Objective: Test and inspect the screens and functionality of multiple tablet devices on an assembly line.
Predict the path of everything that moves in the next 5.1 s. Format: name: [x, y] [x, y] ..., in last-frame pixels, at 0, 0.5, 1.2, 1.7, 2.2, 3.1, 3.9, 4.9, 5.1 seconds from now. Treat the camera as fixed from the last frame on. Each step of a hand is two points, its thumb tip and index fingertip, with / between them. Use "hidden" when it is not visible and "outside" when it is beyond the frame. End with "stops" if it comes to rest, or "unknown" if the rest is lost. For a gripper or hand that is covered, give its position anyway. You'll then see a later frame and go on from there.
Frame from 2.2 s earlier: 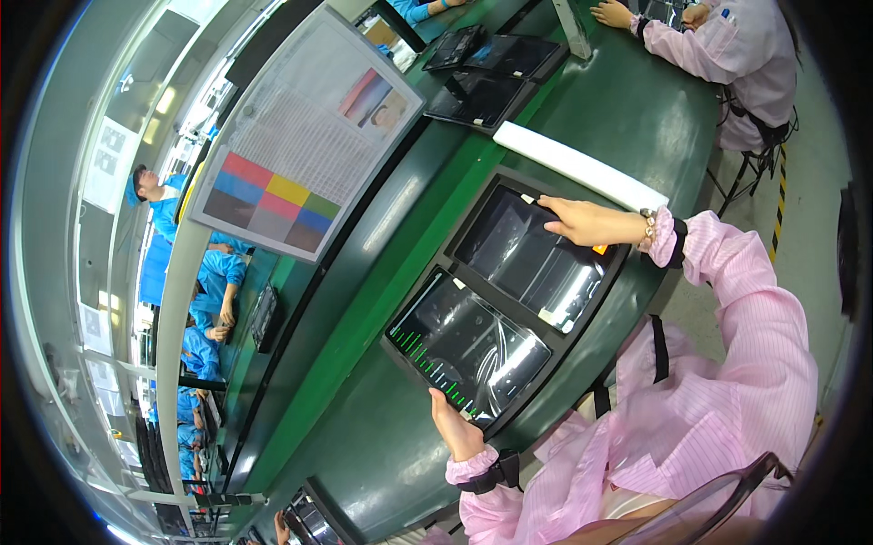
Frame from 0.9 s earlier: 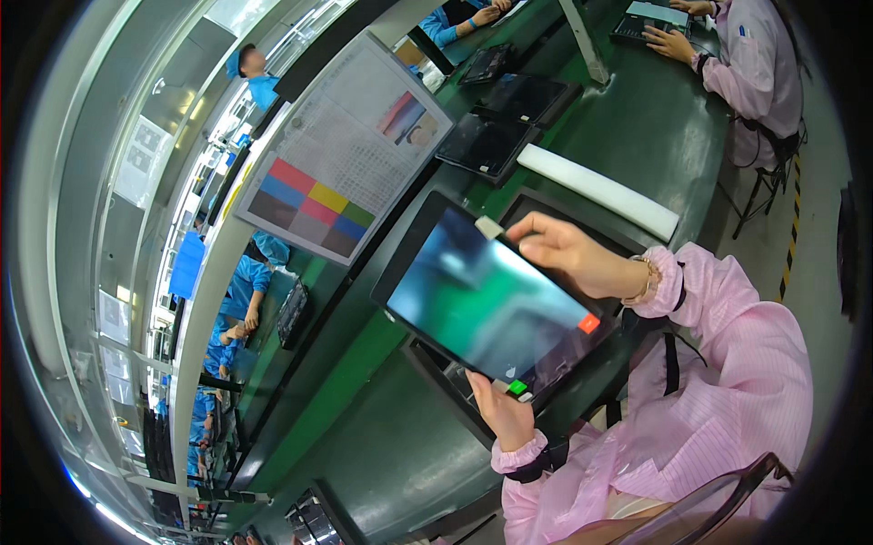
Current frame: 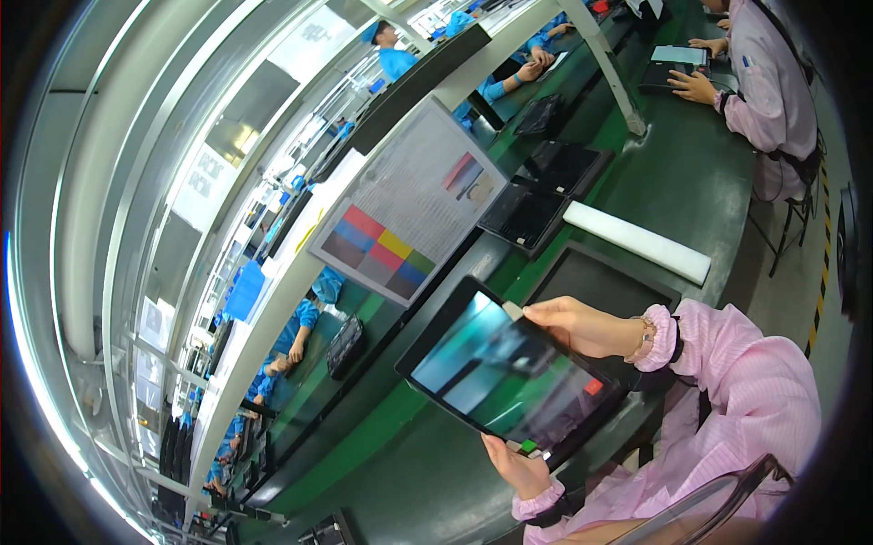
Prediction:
black tablet: [507, 371] [448, 287] [441, 268] [495, 307] [503, 327] [499, 330] [497, 330] [522, 337] [565, 336]
left hand: [489, 442]/[488, 419] [457, 381]/[455, 365] [470, 356]/[456, 350] [467, 363]/[431, 348] [464, 382]/[433, 370] [552, 447]/[486, 431] [548, 443]/[480, 433] [504, 436]/[507, 413] [530, 421]/[541, 406]
right hand: [530, 316]/[513, 332] [481, 229]/[472, 246] [466, 212]/[451, 226] [533, 249]/[520, 266] [558, 271]/[547, 285] [566, 277]/[551, 299] [562, 276]/[543, 295] [573, 279]/[556, 297] [589, 193]/[557, 206]

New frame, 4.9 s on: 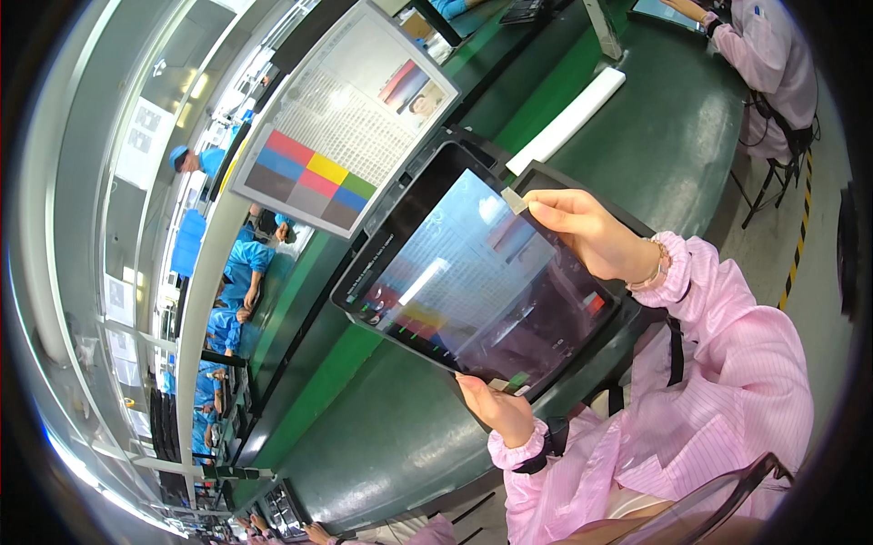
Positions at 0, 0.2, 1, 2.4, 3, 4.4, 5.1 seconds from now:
black tablet: [473, 272] [531, 263] [315, 426] stops
black tablet: hidden [409, 218] [409, 218] [369, 270] [401, 287] [477, 349] [481, 350]
black tablet: [488, 97] [488, 97] [488, 97] [413, 218] [445, 215] [544, 243] [544, 243]
black foam tray: [489, 115] [489, 115] [489, 115] [397, 246] [440, 260] [523, 288] [523, 288]
left hand: [461, 383]/[463, 354] [489, 364]/[500, 345] [529, 318]/[519, 304] [352, 308]/[367, 321] [396, 342]/[401, 350] [482, 411]/[438, 389] [541, 421]/[464, 412]
right hand: [535, 206]/[514, 226] [557, 105]/[515, 118] [615, 226]/[601, 219] [455, 212]/[469, 196] [510, 203]/[520, 192] [549, 270]/[524, 256] [616, 133]/[589, 113]

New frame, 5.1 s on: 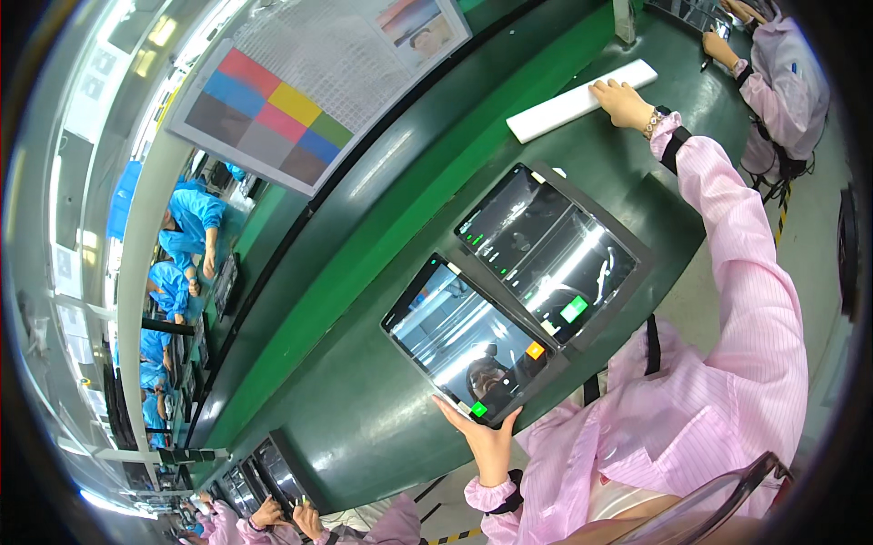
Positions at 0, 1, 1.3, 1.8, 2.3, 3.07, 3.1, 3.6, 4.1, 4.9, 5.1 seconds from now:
white foam bar: [580, 101] [523, 279] [528, 277] [607, 202] [604, 202] [620, 167] stops
black tablet: [467, 339] [467, 311] [467, 311] [467, 311] [467, 311] [467, 311] [467, 311] [467, 311] [467, 311] [458, 323] [461, 323]
left hand: [521, 413]/[438, 403] [514, 403]/[483, 391] [512, 400]/[489, 388] [573, 349]/[561, 332] [563, 337]/[543, 308] [426, 337]/[401, 316] [425, 339]/[400, 317] [436, 383]/[408, 362] [454, 381]/[427, 360] [409, 386]/[423, 357] [421, 365]/[432, 348]
right hand: [619, 116]/[594, 90] [519, 298]/[502, 264] [523, 294]/[506, 258] [598, 213]/[585, 179] [596, 217]/[583, 181] [616, 182]/[604, 146] [617, 186]/[604, 150] [532, 217]/[501, 199] [530, 225]/[503, 206] [492, 326]/[492, 274] [490, 326]/[492, 275]

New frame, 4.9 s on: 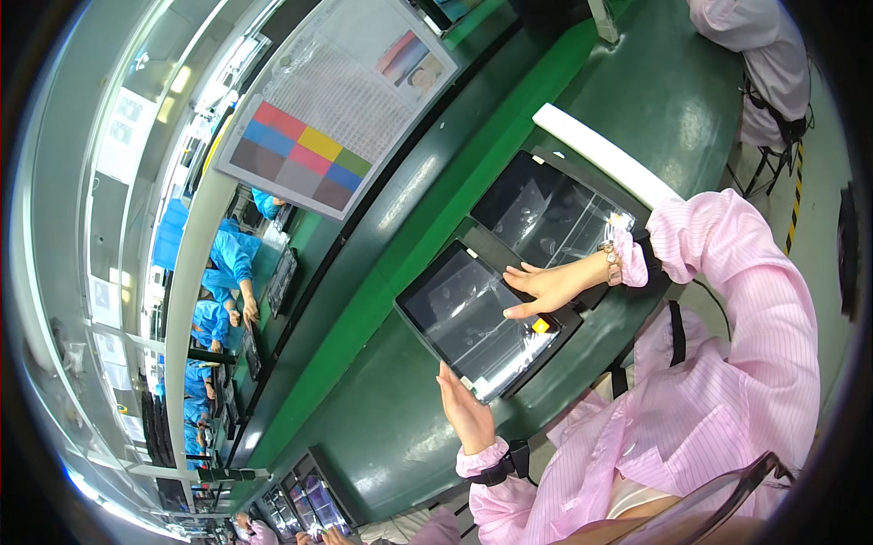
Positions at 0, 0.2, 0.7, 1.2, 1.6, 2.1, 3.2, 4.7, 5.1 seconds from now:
black tablet: [477, 320] [481, 321] [495, 328] [503, 323] [475, 323] [479, 346] [438, 262] [391, 193] [431, 225]
left hand: [438, 384]/[451, 358] [449, 365]/[459, 350] [461, 400]/[469, 378] [467, 401]/[475, 380] [449, 396]/[452, 372] [440, 406]/[451, 382] [416, 371]/[416, 342] [395, 284]/[370, 268] [365, 283]/[358, 275]
right hand: [506, 320]/[507, 277] [506, 321]/[508, 278] [477, 229]/[454, 208] [501, 233]/[473, 225] [497, 219]/[478, 235] [477, 284]/[416, 227] [464, 176]/[433, 196] [405, 113]/[394, 127] [451, 140]/[438, 151]

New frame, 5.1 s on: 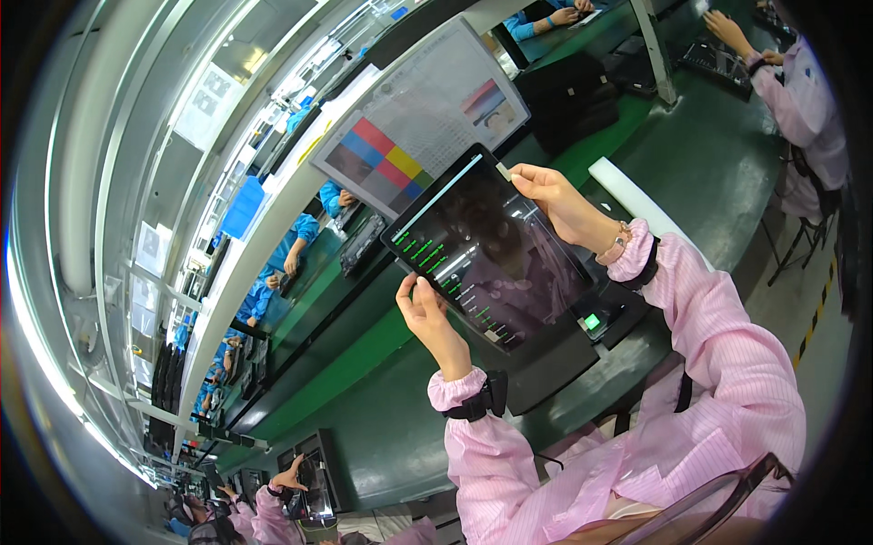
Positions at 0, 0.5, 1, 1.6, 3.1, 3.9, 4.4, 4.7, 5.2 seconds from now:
black tablet: [487, 248] [501, 258] [494, 271] [493, 268] [507, 307] [521, 373] [524, 359] [524, 343] [530, 334]
black tablet: [597, 300] [597, 300] [597, 300] [597, 300] [597, 300] [597, 300] [597, 300] [597, 300] [598, 262]
left hand: [422, 286]/[416, 278] [475, 334]/[441, 312] [526, 390]/[462, 362] [525, 389]/[462, 363] [464, 383]/[467, 358] [479, 416]/[482, 395] [473, 389]/[486, 377] [469, 364]/[484, 356] [476, 381]/[466, 365]
right hand: [515, 181]/[503, 188] [541, 190]/[525, 197] [550, 202]/[527, 207] [547, 199]/[527, 209] [546, 252]/[527, 258] [578, 248]/[544, 287] [640, 233]/[622, 237] [646, 259]/[638, 252] [616, 239]/[627, 257]

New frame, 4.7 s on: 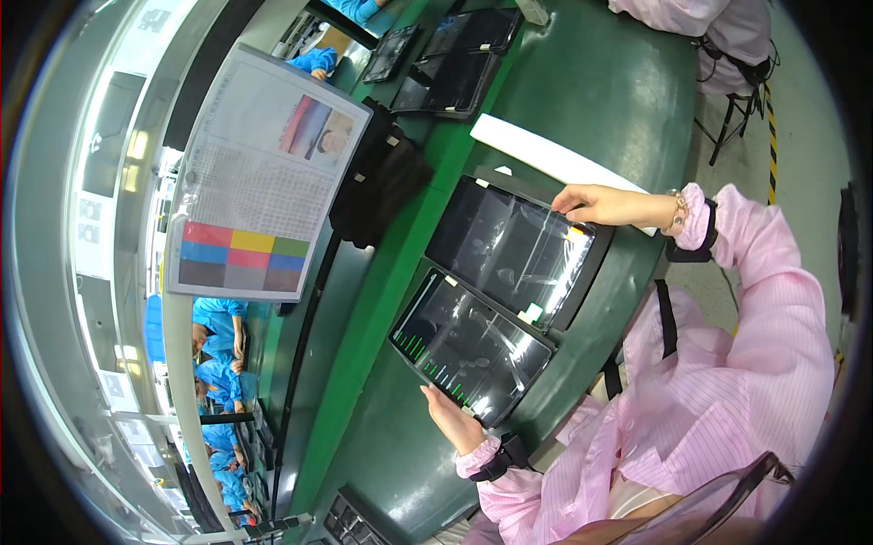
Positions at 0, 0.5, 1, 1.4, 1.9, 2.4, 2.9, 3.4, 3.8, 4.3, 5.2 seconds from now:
black tablet: [510, 251] [509, 256] [493, 254] [455, 324] [472, 412] [466, 405] [424, 369] [367, 328] [326, 291] [317, 267] [357, 308]
left hand: [426, 392]/[437, 376] [436, 416]/[420, 402] [463, 415]/[441, 394] [455, 405]/[462, 378] [471, 439]/[473, 418] [472, 440]/[472, 416] [439, 428]/[438, 400] [406, 396]/[398, 373] [363, 371]/[352, 339] [394, 337]/[336, 327] [373, 354]/[326, 348]
right hand: [568, 216]/[556, 209] [525, 204]/[546, 215] [531, 202]/[515, 198] [549, 328]/[522, 308] [414, 380]/[370, 359] [431, 349]/[428, 352] [443, 296]/[402, 317] [379, 245]/[346, 235] [334, 200]/[309, 201] [316, 178]/[296, 188] [375, 210]/[351, 209]

